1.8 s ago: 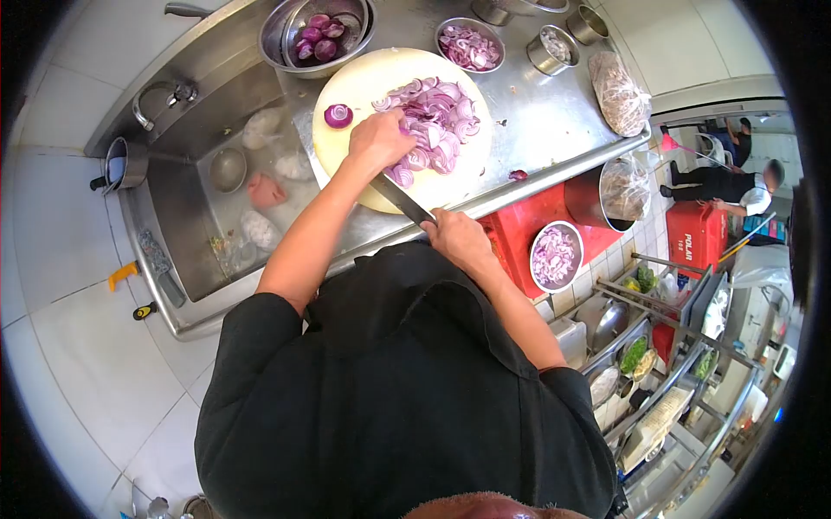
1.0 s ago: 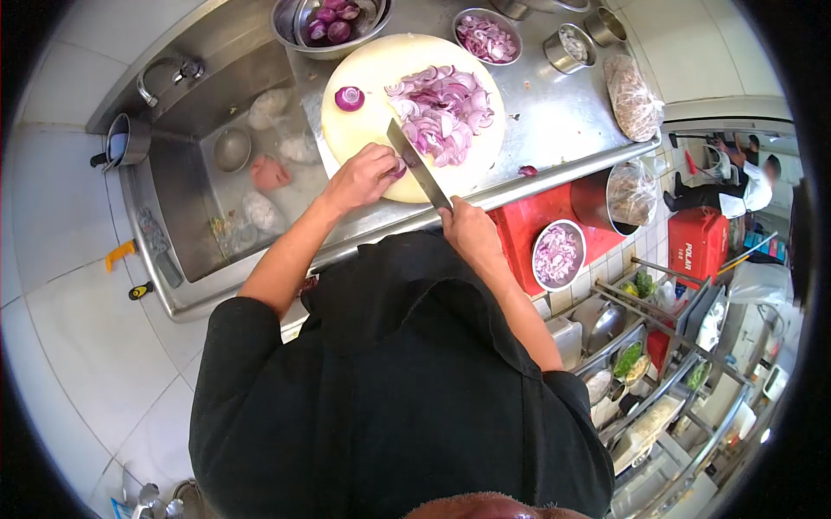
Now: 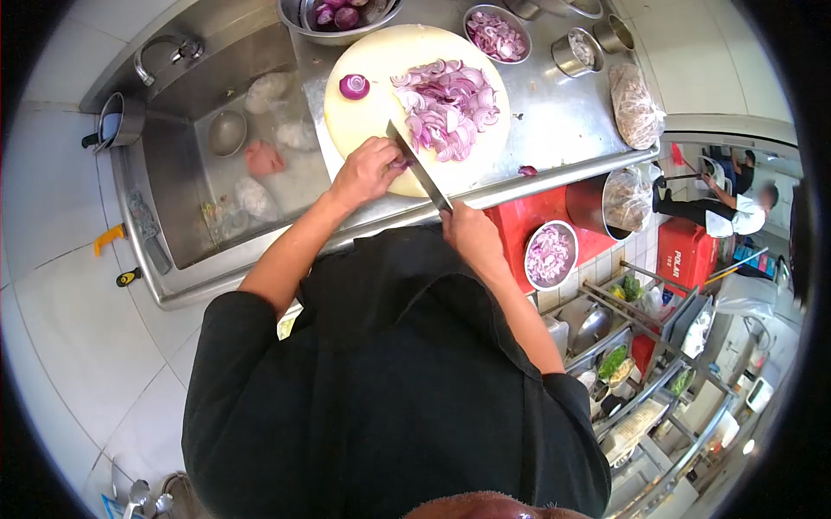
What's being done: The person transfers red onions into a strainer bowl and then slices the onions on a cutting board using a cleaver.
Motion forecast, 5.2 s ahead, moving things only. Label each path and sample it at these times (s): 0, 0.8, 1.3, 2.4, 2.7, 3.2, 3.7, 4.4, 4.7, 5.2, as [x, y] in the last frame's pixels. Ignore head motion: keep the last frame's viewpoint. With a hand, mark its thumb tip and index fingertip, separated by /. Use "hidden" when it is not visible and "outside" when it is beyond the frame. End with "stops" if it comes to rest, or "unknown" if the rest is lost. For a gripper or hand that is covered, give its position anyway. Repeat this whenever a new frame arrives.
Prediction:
steel cleaver: [417, 163] [412, 159] [421, 151] [418, 157] [414, 156] [419, 161] [422, 143] [451, 112] [469, 131] [472, 157]
peeled red onion: [353, 86] [353, 86] [353, 86] [353, 86] [353, 86] [353, 86] [353, 86] [353, 86] [353, 86] [371, 118]
pile of red onion slices: [447, 108] [447, 108] [447, 108] [447, 108] [447, 108] [447, 108] [447, 108] [454, 97] [454, 85] [447, 98]
left hand: [399, 172]/[397, 160] [394, 170]/[395, 159] [397, 168]/[398, 156] [404, 168]/[404, 163] [403, 167]/[403, 163] [400, 165]/[401, 161] [410, 172]/[411, 162] [411, 137]/[403, 124] [498, 177]/[491, 127] [405, 90]/[397, 67]
right hand: [443, 212]/[454, 215] [442, 212]/[454, 213] [449, 195]/[461, 198] [445, 206]/[455, 209] [442, 206]/[453, 210] [448, 211]/[461, 216] [460, 175]/[470, 171] [499, 146]/[509, 140] [516, 148]/[522, 136] [516, 195]/[521, 184]

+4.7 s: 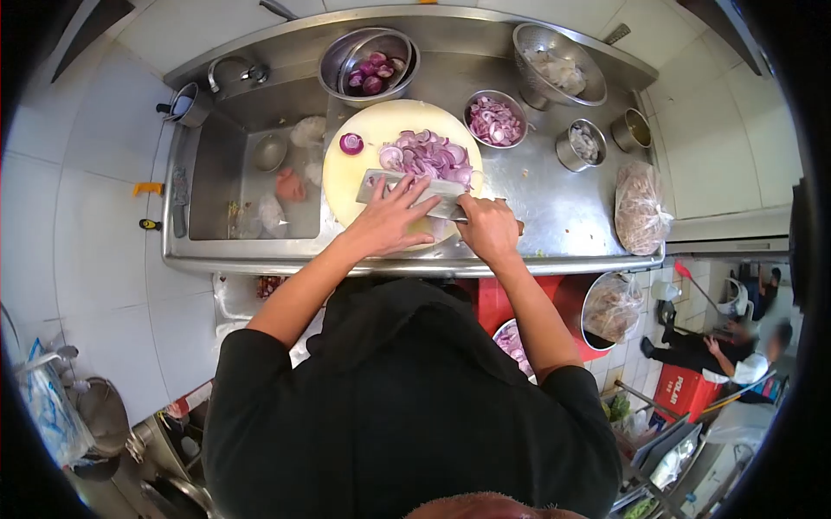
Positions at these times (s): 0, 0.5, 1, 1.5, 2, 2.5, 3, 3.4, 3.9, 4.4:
steel cleaver: [418, 195] [422, 220] [399, 220] [378, 214] [372, 211] [388, 212] [377, 215] stops
peeled red onion: [351, 143] [356, 171] [362, 201] [359, 200] [358, 202] [362, 208] stops
left hand: [430, 238]/[434, 194] [378, 153]/[380, 133] [354, 210]/[366, 192] [354, 211]/[356, 195] [354, 212]/[354, 196] [361, 215]/[362, 197] [355, 217]/[358, 210] stops
right hand: [461, 219]/[466, 208] [452, 262]/[463, 254] [416, 262]/[427, 261] [394, 256]/[407, 254] [385, 255]/[395, 256] [403, 250]/[416, 251] [392, 257]/[404, 258] [392, 253]/[404, 254] [389, 257]/[401, 259] [393, 250]/[406, 252]

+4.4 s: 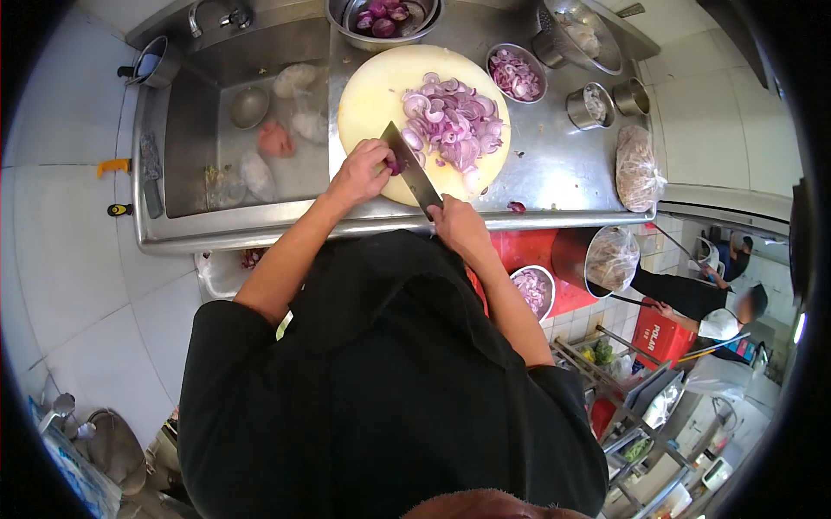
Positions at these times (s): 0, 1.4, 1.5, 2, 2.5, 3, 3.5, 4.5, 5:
red onion half: [412, 138] [412, 138] [412, 138] [412, 138] [412, 138] [411, 118] [411, 100] [402, 170] [399, 169]
left hand: [388, 171]/[390, 161] [394, 167]/[395, 163] [392, 167]/[394, 163] [393, 169]/[394, 164] [391, 166]/[393, 163] [417, 128]/[415, 121] [416, 112]/[409, 98] [395, 177]/[400, 170] [395, 176]/[399, 167]

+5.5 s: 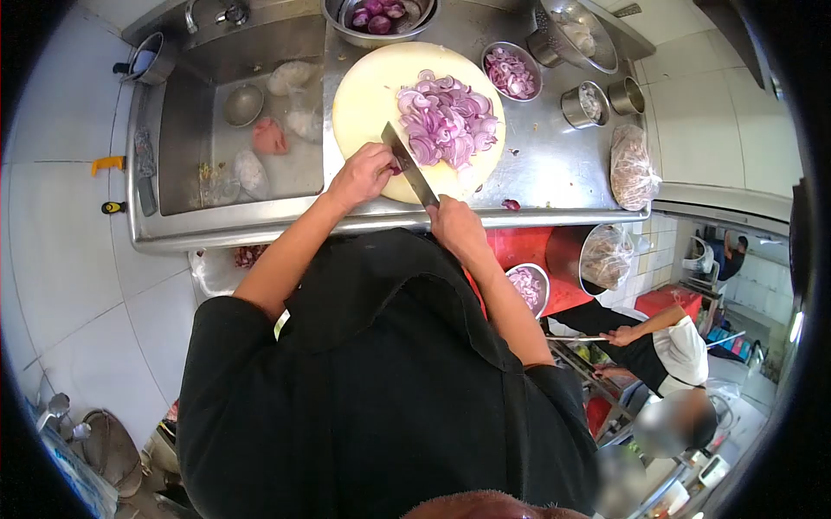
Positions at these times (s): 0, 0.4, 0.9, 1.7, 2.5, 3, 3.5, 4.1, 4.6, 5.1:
steel cleaver: [409, 165] [428, 151] [421, 162] [418, 160] [420, 161] [416, 156] [416, 157] [440, 143] [406, 157] [410, 154]
left hand: [389, 174]/[393, 163] [400, 167]/[397, 150] [401, 167]/[401, 163] [400, 165]/[403, 161] [398, 163]/[402, 158] [396, 163]/[401, 159] [405, 170]/[404, 159] [395, 95]/[397, 86] [401, 13]/outside [406, 14]/[399, 16]
right hand: [431, 208]/[441, 209] [447, 191]/[457, 195] [438, 207]/[449, 210] [438, 205]/[449, 207] [442, 205]/[454, 209] [438, 199]/[450, 204] [437, 194]/[448, 196] [463, 189]/[470, 195] [434, 194]/[444, 196] [435, 190]/[442, 192]

